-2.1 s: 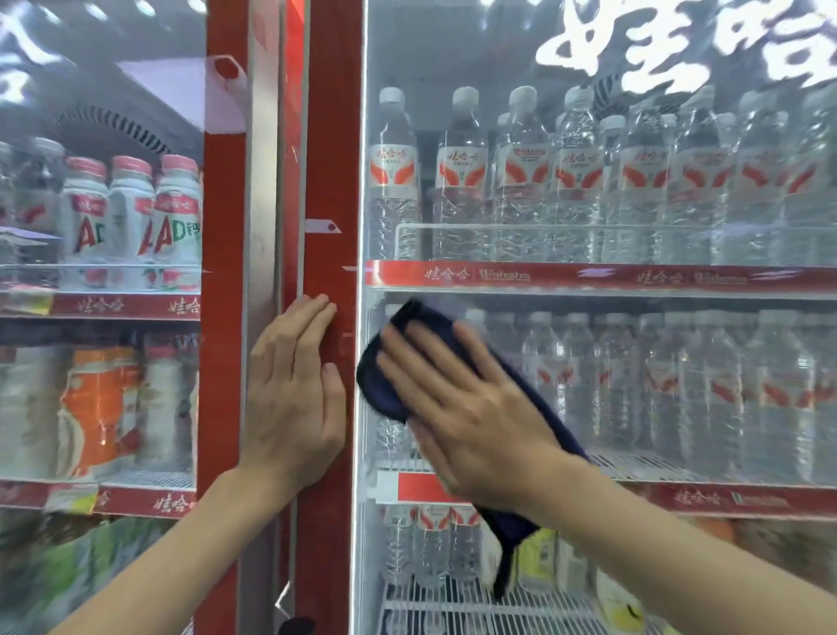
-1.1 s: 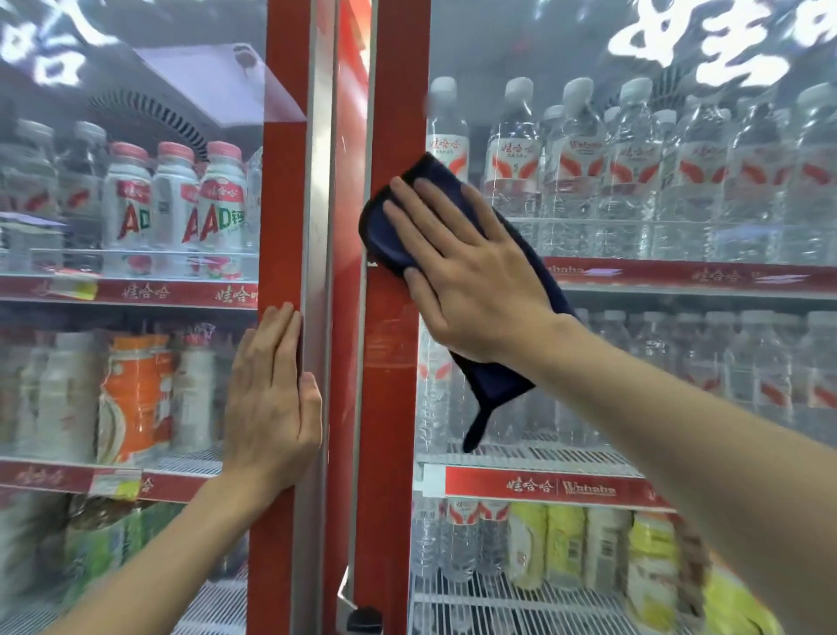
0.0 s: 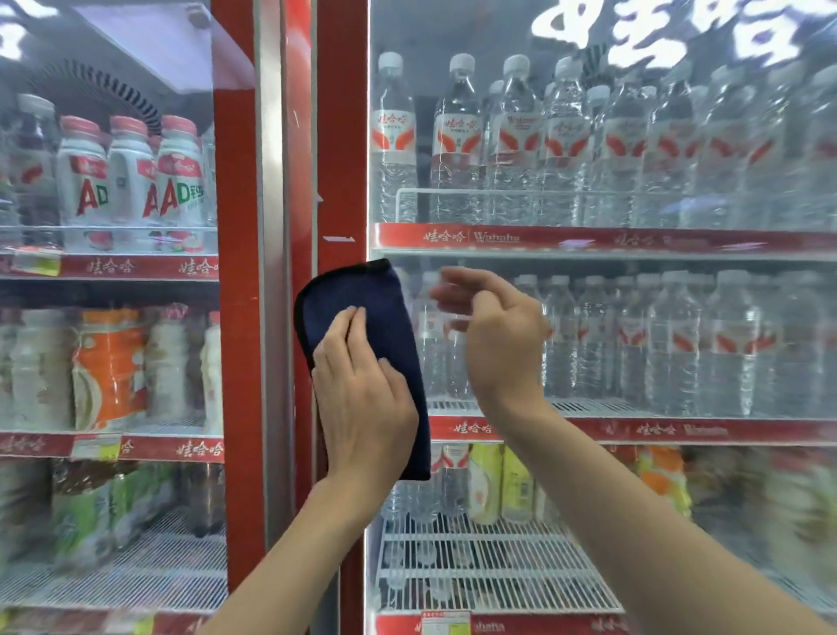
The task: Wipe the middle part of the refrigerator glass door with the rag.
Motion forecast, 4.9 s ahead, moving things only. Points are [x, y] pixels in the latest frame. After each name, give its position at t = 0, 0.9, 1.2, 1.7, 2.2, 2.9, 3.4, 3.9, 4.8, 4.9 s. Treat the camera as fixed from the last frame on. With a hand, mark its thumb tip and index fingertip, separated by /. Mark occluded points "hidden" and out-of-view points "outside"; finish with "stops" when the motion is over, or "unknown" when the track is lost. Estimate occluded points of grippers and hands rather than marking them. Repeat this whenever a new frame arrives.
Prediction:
dark blue rag: [368, 367] [436, 372] [486, 404] [538, 358] [582, 336] [639, 355] [684, 323] [739, 395] [824, 371] [836, 414]
left hand: [375, 361]/[355, 312] [476, 380]/[496, 335] [531, 417]/[544, 363] [579, 366]/[591, 314] [623, 344]/[636, 293] [678, 367]/[691, 316] [723, 337]/[737, 286] [775, 409]/[796, 367] outside outside
right hand: [474, 297]/[438, 272] [649, 386]/[640, 335] [659, 391]/[651, 339] [704, 397]/[700, 344] [758, 406]/[752, 355] [789, 393]/[783, 346] outside outside outside outside

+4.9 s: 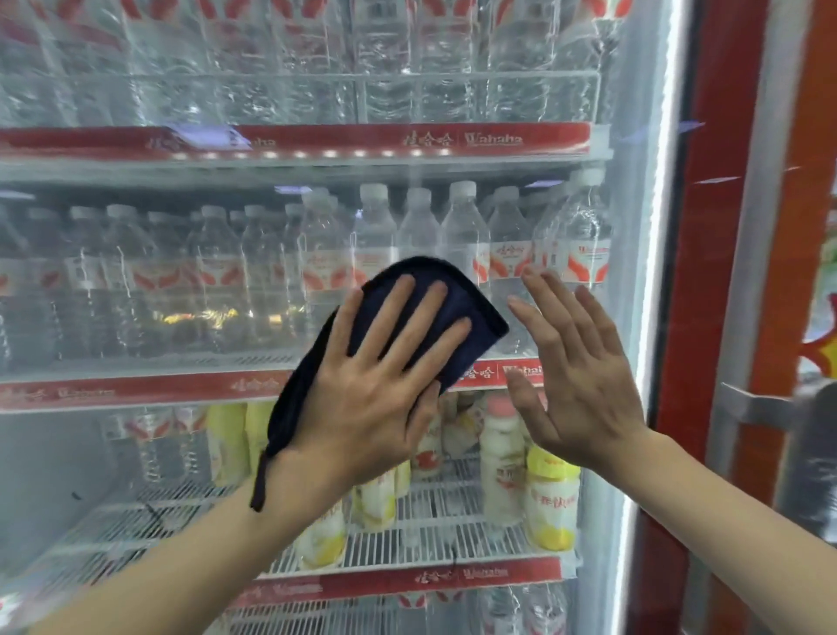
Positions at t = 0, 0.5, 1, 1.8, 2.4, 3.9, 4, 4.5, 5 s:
dark blue rag: [382, 356] [410, 285] [447, 242] [530, 337] [596, 323] [646, 425] [621, 471] [554, 443] [496, 420]
left hand: [435, 375]/[455, 312] [458, 303]/[472, 233] [501, 249]/[527, 186] [573, 335]/[584, 269] [644, 321]/[654, 255] [441, 456]/[448, 412] [439, 460]/[448, 417] [368, 471]/[383, 428] [336, 474]/[352, 428]
right hand: [511, 357]/[518, 290] [588, 342]/[589, 280] [628, 379]/[610, 321] [718, 372]/[708, 329] [783, 370]/[757, 332] [598, 401]/[631, 334] [565, 458]/[582, 393] [512, 418]/[513, 357] [453, 402]/[433, 342]

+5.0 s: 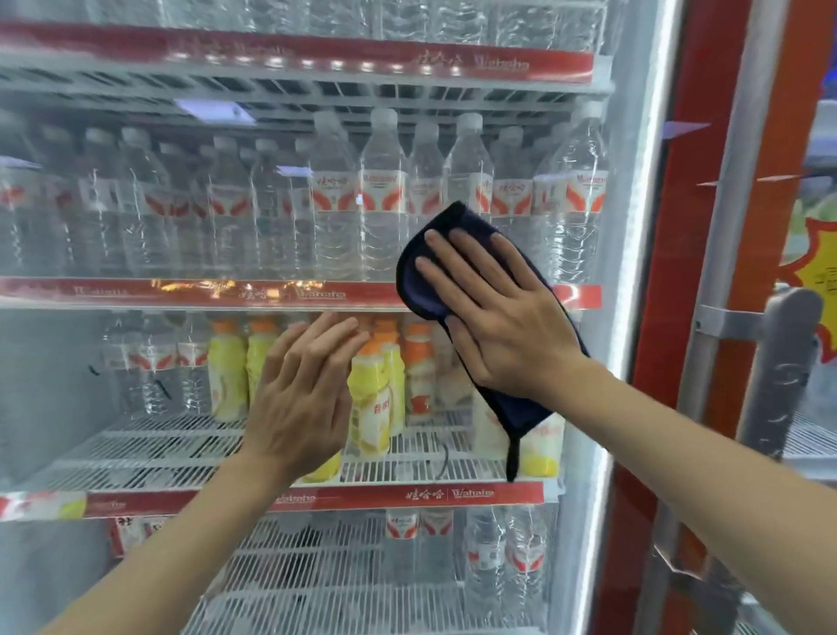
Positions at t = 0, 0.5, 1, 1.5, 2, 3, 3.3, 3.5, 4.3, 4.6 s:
dark blue rag: [493, 318] [446, 330] [391, 342] [349, 422] [294, 457] [169, 394] [155, 370] [114, 356] [56, 492] outside
left hand: [340, 366]/[357, 325] [275, 375]/[293, 331] [253, 391]/[265, 346] [170, 382]/[161, 332] [147, 384]/[126, 327] [10, 382]/[8, 332] outside outside outside outside
right hand: [453, 302]/[437, 242] [407, 322]/[377, 269] [357, 338]/[321, 290] [313, 429]/[270, 386] [256, 464]/[218, 413] [144, 391]/[118, 331] [129, 362]/[89, 308] [88, 344]/[76, 279] [34, 503]/outside outside

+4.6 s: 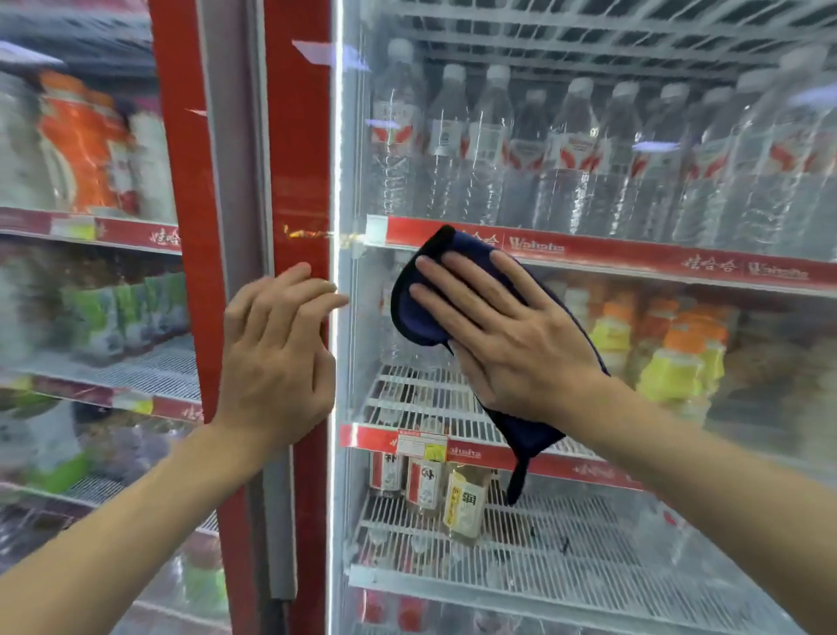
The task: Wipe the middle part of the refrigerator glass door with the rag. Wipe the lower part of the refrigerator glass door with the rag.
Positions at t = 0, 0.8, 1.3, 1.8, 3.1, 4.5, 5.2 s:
dark blue rag: [500, 340] [388, 360] [360, 424] [355, 476] [477, 538] [545, 498] [637, 555]
left hand: [306, 334]/[332, 290] [290, 398]/[246, 355] [254, 467]/[240, 413] [332, 513]/[336, 475] [539, 536]/[561, 487] [627, 498]/[646, 434] [726, 562]/[766, 513]
right hand: [453, 329]/[430, 267] [356, 342]/[362, 283] [310, 398]/[314, 340] [388, 434]/[338, 361] [636, 527]/[619, 471] [759, 505]/[754, 476] outside

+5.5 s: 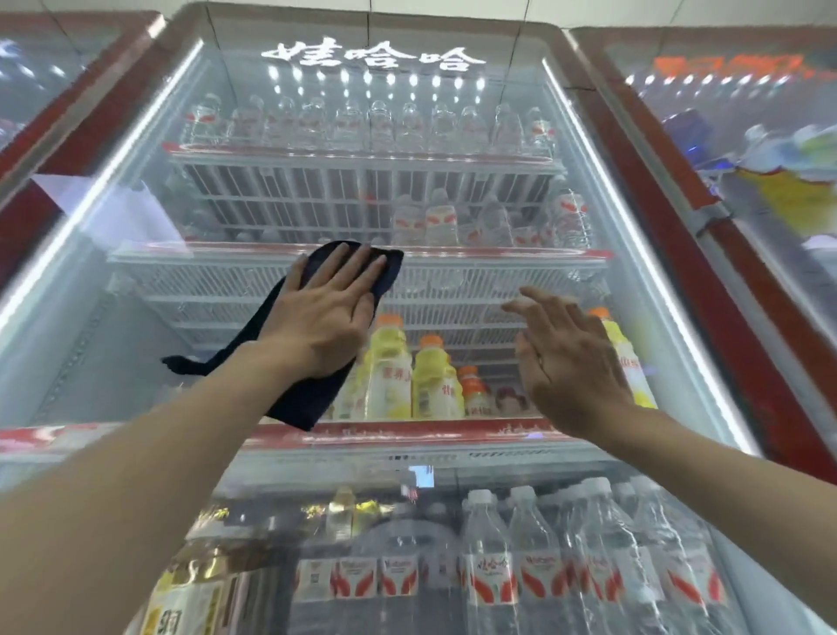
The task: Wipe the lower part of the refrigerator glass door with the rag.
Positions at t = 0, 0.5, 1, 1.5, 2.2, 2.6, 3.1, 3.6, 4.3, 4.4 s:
dark blue rag: [309, 334] [386, 357] [500, 435] [569, 450] [618, 419] [658, 432] [669, 390] [732, 447] [736, 429] [727, 407]
left hand: [368, 290]/[377, 248] [446, 321]/[464, 276] [567, 406]/[587, 349] [630, 415]/[634, 356] [676, 393]/[686, 345] [724, 393]/[701, 336] [709, 343]/[680, 294] [766, 385]/[722, 333] [589, 404]/[588, 361] [576, 418]/[570, 383]
right hand: [524, 339]/[508, 313] [588, 345]/[567, 315] [637, 354]/[606, 325] [680, 371]/[641, 335] [756, 367]/[700, 335] [799, 368]/[756, 336] [817, 374]/[758, 330] [826, 361]/[761, 337] [688, 395]/[665, 334] [688, 382]/[652, 325]

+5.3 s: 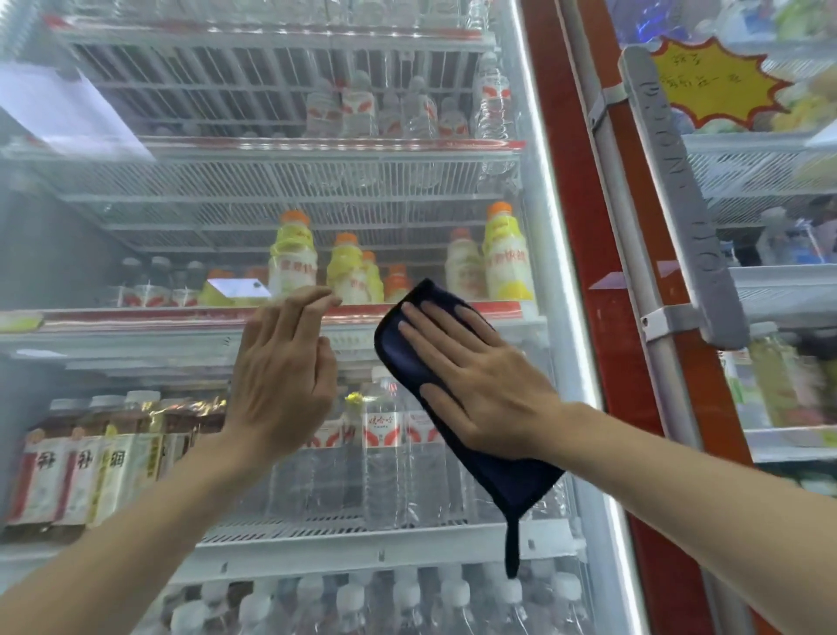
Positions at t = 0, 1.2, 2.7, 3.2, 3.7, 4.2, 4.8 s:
dark blue rag: [471, 397] [329, 405] [201, 379] [93, 448] outside outside outside
left hand: [321, 342]/[330, 303] [115, 356]/[133, 311] outside/[24, 327] outside outside outside outside
right hand: [424, 387]/[407, 325] [284, 397]/[253, 345] [142, 368]/[131, 313] [41, 447]/[24, 386] outside outside outside

